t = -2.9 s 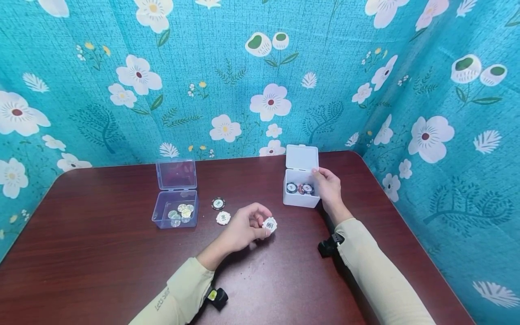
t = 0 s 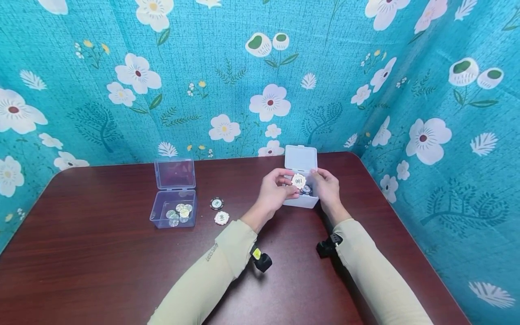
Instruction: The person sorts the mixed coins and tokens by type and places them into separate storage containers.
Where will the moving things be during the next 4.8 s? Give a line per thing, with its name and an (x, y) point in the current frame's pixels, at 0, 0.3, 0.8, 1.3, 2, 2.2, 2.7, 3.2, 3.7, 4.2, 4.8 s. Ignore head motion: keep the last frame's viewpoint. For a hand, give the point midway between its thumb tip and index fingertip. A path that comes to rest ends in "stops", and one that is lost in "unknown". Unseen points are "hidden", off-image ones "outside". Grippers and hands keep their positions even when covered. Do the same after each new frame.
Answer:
left hand: (301, 182) (302, 179) (305, 177) (302, 184) (276, 213) (268, 221) (259, 235) (255, 235) stops

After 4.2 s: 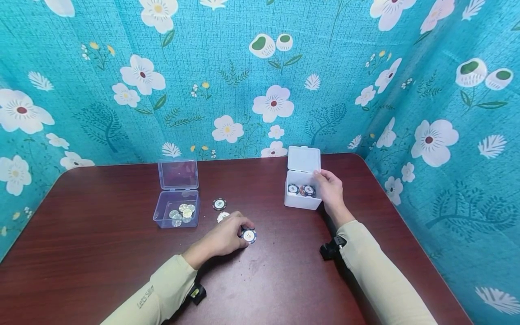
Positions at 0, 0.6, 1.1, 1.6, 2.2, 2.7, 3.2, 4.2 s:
blue-rimmed poker chip marked 10: (249, 236) (250, 236) (250, 237) (251, 237) (254, 232) (261, 218) (272, 205) (285, 191)
left hand: (255, 237) (256, 238) (256, 239) (255, 239) (259, 234) (267, 219) (276, 205) (290, 191)

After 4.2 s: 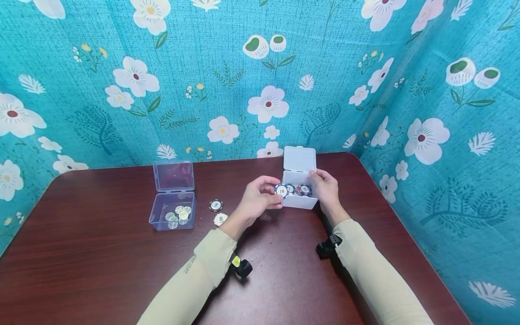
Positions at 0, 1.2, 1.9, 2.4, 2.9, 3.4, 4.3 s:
left hand: (286, 191) (299, 184) (295, 195) (277, 208) (255, 212) (239, 215) (226, 217)

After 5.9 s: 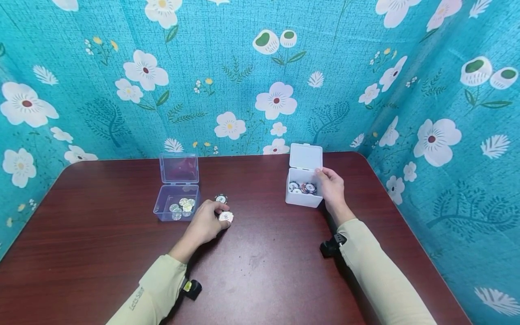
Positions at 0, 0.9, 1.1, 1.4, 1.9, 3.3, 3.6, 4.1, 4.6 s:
white poker chip marked 100: (226, 217) (228, 219) (229, 220) (230, 219) (234, 218) (265, 198) (274, 194) (287, 189) (297, 184)
left hand: (233, 218) (235, 220) (236, 220) (236, 221) (241, 220) (269, 199) (278, 195) (291, 190) (300, 184)

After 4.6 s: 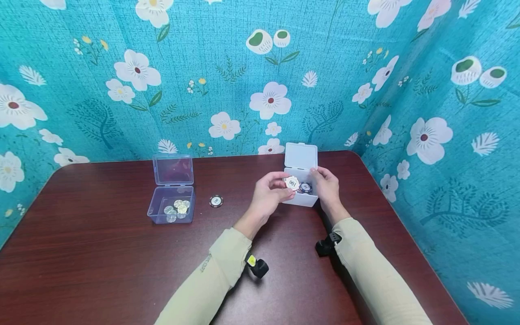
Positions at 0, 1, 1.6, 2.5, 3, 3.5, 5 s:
left hand: (296, 184) (303, 182) (294, 186) (252, 193) (233, 190) (229, 191) (222, 195)

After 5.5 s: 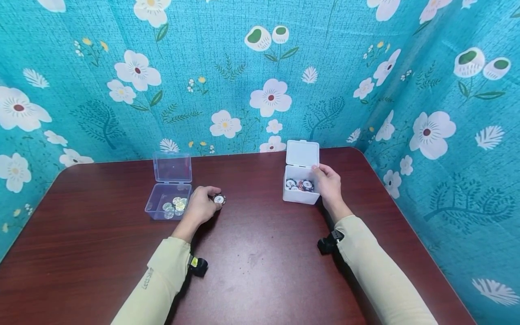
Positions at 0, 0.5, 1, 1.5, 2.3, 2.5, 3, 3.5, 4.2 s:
dark green-rimmed poker chip: (219, 200) (220, 200) (220, 201) (221, 202) (222, 201) (223, 202) (222, 203) (225, 203) (236, 196)
left hand: (224, 198) (225, 199) (225, 200) (227, 201) (228, 200) (228, 201) (227, 201) (230, 202) (240, 195)

